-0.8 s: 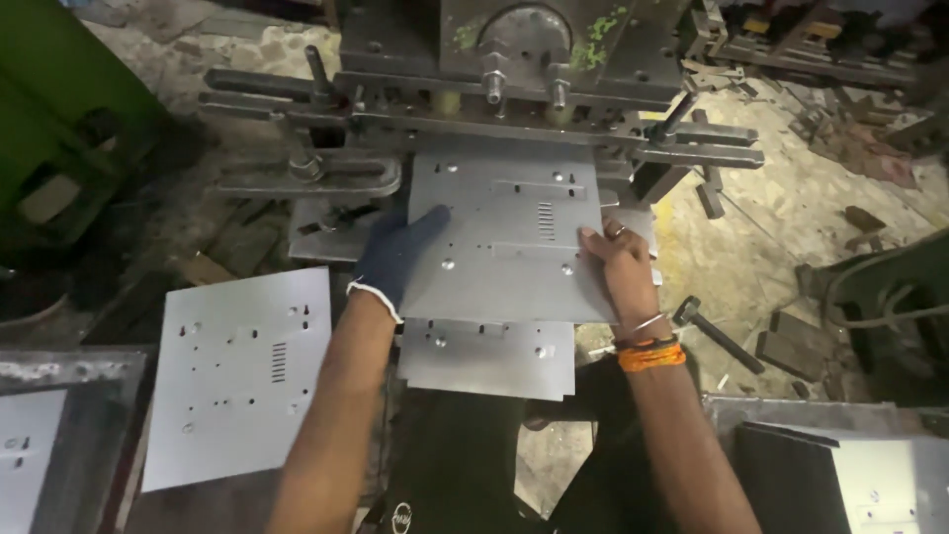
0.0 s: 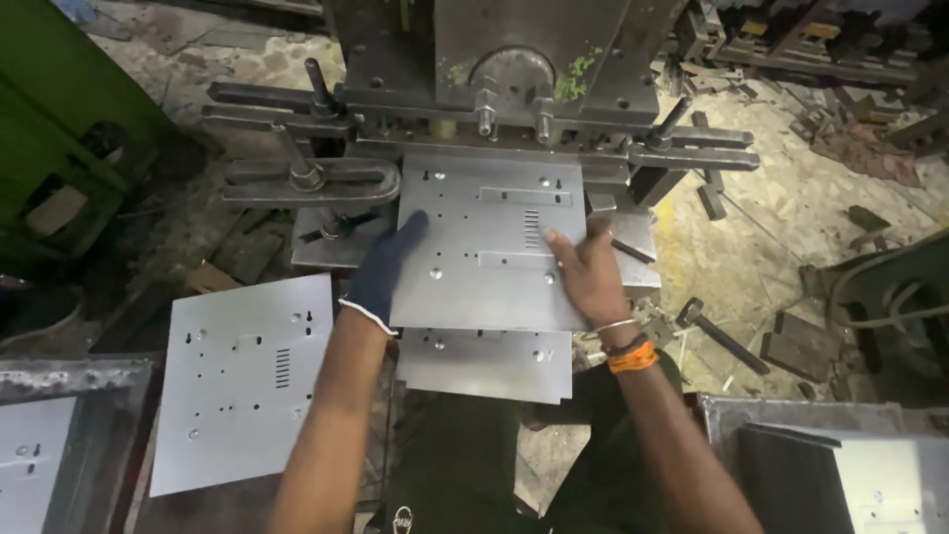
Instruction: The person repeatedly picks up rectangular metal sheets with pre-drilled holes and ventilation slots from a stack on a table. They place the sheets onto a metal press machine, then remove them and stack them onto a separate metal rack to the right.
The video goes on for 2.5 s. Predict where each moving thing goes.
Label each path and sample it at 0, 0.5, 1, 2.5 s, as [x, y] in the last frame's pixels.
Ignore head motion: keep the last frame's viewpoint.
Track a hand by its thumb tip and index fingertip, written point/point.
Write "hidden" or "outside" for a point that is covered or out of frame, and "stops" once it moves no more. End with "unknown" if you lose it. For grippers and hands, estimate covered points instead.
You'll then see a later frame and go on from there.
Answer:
perforated metal sheet with vent slots: [491, 242] [509, 306] [501, 235] [238, 387]
left hand: [428, 223]/[435, 211] [470, 325]/[479, 298] [438, 219]/[448, 212] [215, 357]/[197, 343]
right hand: [552, 234]/[576, 223] [480, 335]/[488, 231] [580, 229]/[577, 236] [434, 343]/[425, 327]

